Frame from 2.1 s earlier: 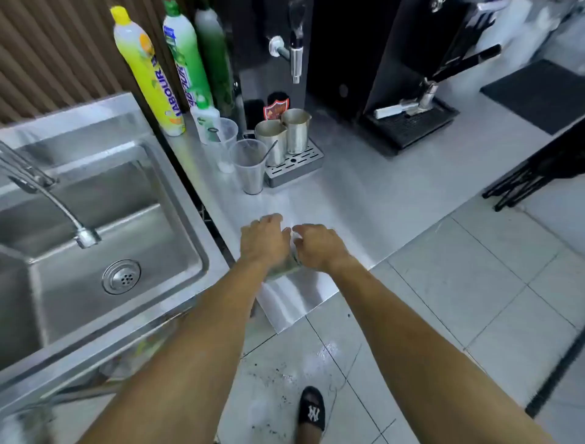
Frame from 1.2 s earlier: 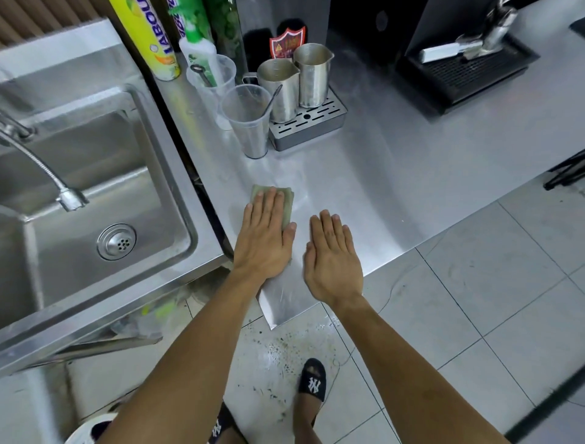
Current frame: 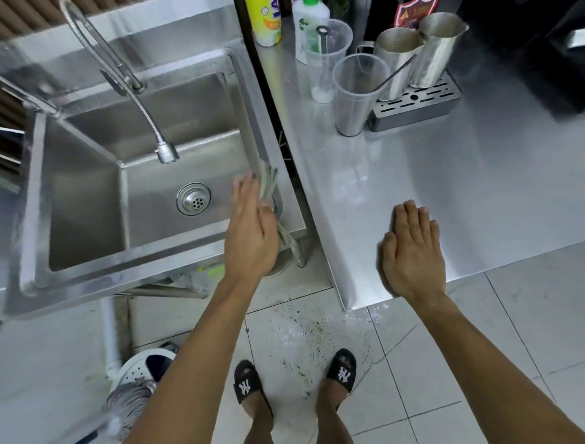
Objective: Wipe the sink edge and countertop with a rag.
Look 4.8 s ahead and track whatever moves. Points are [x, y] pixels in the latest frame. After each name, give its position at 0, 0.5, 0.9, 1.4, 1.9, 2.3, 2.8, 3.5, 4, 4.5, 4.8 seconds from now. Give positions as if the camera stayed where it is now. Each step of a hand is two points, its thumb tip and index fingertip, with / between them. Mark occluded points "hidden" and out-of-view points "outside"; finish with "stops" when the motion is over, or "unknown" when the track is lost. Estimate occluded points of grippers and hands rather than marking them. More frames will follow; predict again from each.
green folded rag: [268, 203] [258, 222] [248, 221] [213, 229] [178, 235] [141, 247] [92, 270] [49, 279] [44, 284] [32, 268] [34, 256]
left hand: [261, 203]/[254, 175] [257, 238]/[250, 212] [247, 234]/[243, 209] [209, 237]/[206, 211] [176, 248]/[170, 225] [137, 259]/[130, 240] [103, 276]/[92, 263] [47, 291]/[48, 273] [48, 305]/[47, 280] [31, 280]/[26, 256] [33, 269]/[23, 243]
right hand: [394, 235]/[405, 208] [286, 224]/[290, 197] [256, 227]/[259, 202] [220, 235]/[225, 209] [219, 231]/[218, 216] [186, 258]/[182, 230] [164, 263]/[158, 243] [124, 276]/[118, 258] [85, 288]/[81, 268] stops

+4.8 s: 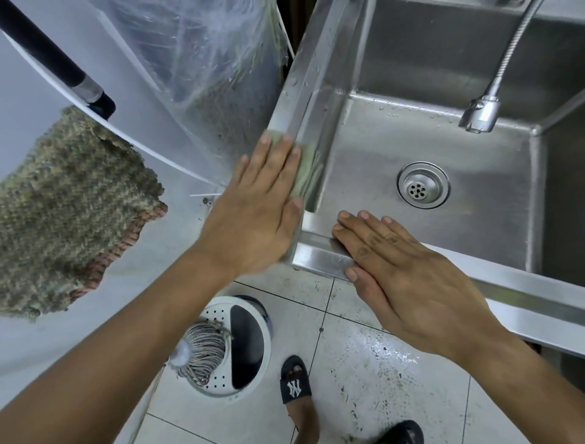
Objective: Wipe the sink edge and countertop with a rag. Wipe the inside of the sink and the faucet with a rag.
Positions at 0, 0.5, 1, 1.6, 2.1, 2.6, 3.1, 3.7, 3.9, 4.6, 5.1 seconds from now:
green folded rag: [300, 174] [295, 164] [308, 134] [321, 100] [329, 81] [331, 70] [336, 57] [315, 52] [314, 43] [310, 18] [317, 11]
left hand: [295, 192]/[293, 145] [288, 170]/[286, 127] [306, 124]/[309, 87] [319, 97]/[326, 60] [326, 79]/[330, 42] [332, 65]/[335, 29] [334, 60]/[337, 26] [318, 131]/[306, 95] [318, 123]/[308, 92] [332, 78]/[323, 40] [332, 77]/[321, 42]
right hand: [355, 268]/[344, 227] [323, 231]/[318, 191] [297, 265]/[280, 213] [272, 228]/[264, 179] [262, 192]/[273, 140] [258, 178]/[284, 131] [256, 180]/[281, 133] [312, 33]/[304, 13] [315, 21]/outside [326, 23]/[303, 5] [325, 5]/outside

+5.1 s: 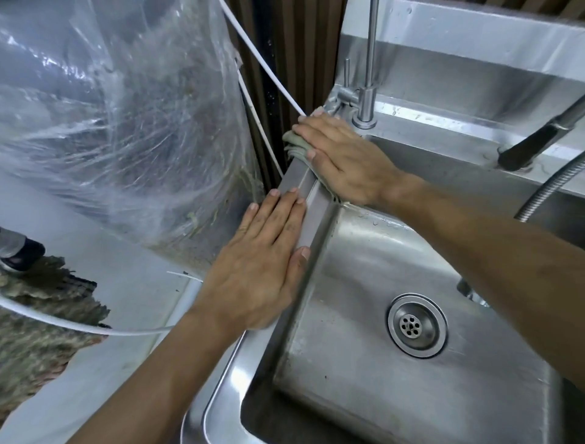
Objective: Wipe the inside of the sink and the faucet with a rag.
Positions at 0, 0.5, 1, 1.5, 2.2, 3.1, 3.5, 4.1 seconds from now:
green folded rag: [303, 151] [315, 137] [311, 120] [325, 134] [337, 133] [402, 99] [399, 97] outside
left hand: [305, 244]/[299, 196] [303, 242]/[300, 197] [316, 217]/[312, 174] [315, 219]/[312, 178] [333, 192]/[326, 150] [345, 172]/[337, 139] [346, 169]/[340, 135] [346, 167]/[341, 132]
right hand: [310, 150]/[300, 128] [318, 143]/[319, 111] [309, 132]/[312, 103] [338, 144]/[331, 115] [350, 147]/[344, 124] [381, 124]/[391, 94] [380, 124]/[391, 96] [386, 36]/outside

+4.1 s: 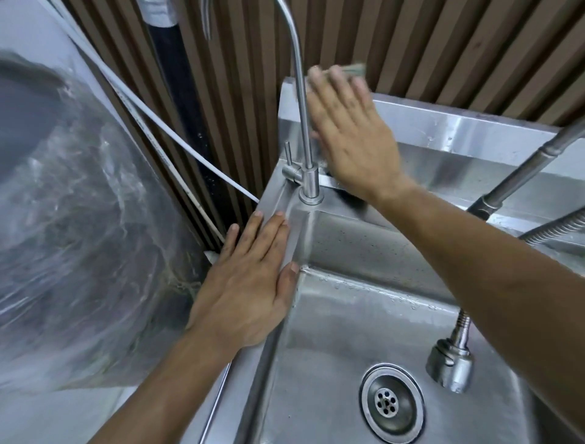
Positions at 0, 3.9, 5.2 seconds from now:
green folded rag: [346, 78] [289, 163] [267, 192]
left hand: [293, 259]/[287, 215] [292, 262]/[287, 216] [276, 306]/[267, 254]
right hand: [321, 123]/[316, 80] [308, 224]/[301, 157] [269, 214]/[271, 189]

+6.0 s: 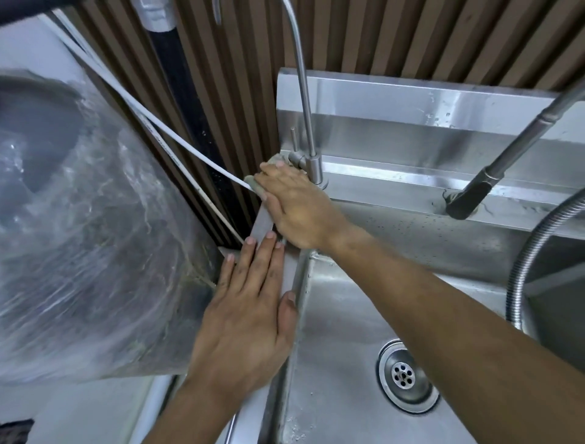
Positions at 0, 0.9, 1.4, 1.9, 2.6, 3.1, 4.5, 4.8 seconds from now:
green folded rag: [267, 179] [369, 166] [417, 173] [416, 170] [467, 94] [449, 115] [374, 165] [419, 171]
left hand: [289, 290]/[277, 239] [304, 214]/[294, 180] stops
right hand: [266, 190]/[256, 170] [363, 182]/[379, 155] [397, 186]/[428, 169] [418, 179]/[422, 163] [428, 104]/[472, 83] [406, 105]/[457, 109] [352, 184]/[352, 166] [392, 186]/[419, 162]

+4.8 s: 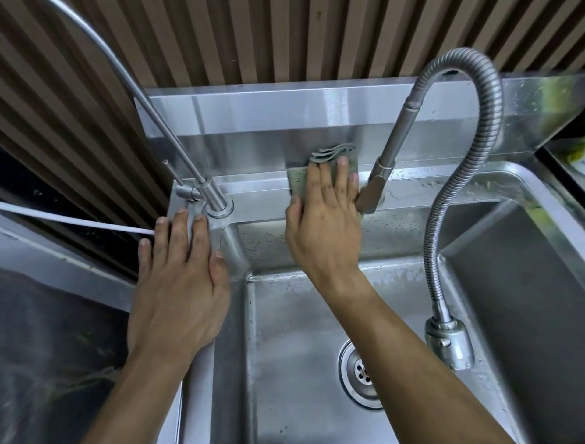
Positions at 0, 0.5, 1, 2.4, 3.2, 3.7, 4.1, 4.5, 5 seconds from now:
green folded rag: [323, 174] [314, 179] [319, 180] [317, 189] [315, 215] outside [405, 88] [423, 79] [432, 80]
left hand: [214, 250]/[199, 212] [212, 252]/[198, 213] [214, 259]/[217, 246] [279, 167]/[284, 111] [280, 170]/[285, 112] [331, 151]/[333, 87] [338, 142]/[341, 85] [342, 144]/[345, 86] [341, 145]/[346, 90]
right hand: [301, 196]/[320, 164] [306, 196]/[324, 166] [298, 195]/[332, 171] [311, 211]/[318, 186] [317, 227]/[319, 203] outside [391, 125]/[408, 70] [379, 130]/[393, 81] [389, 127]/[406, 80]

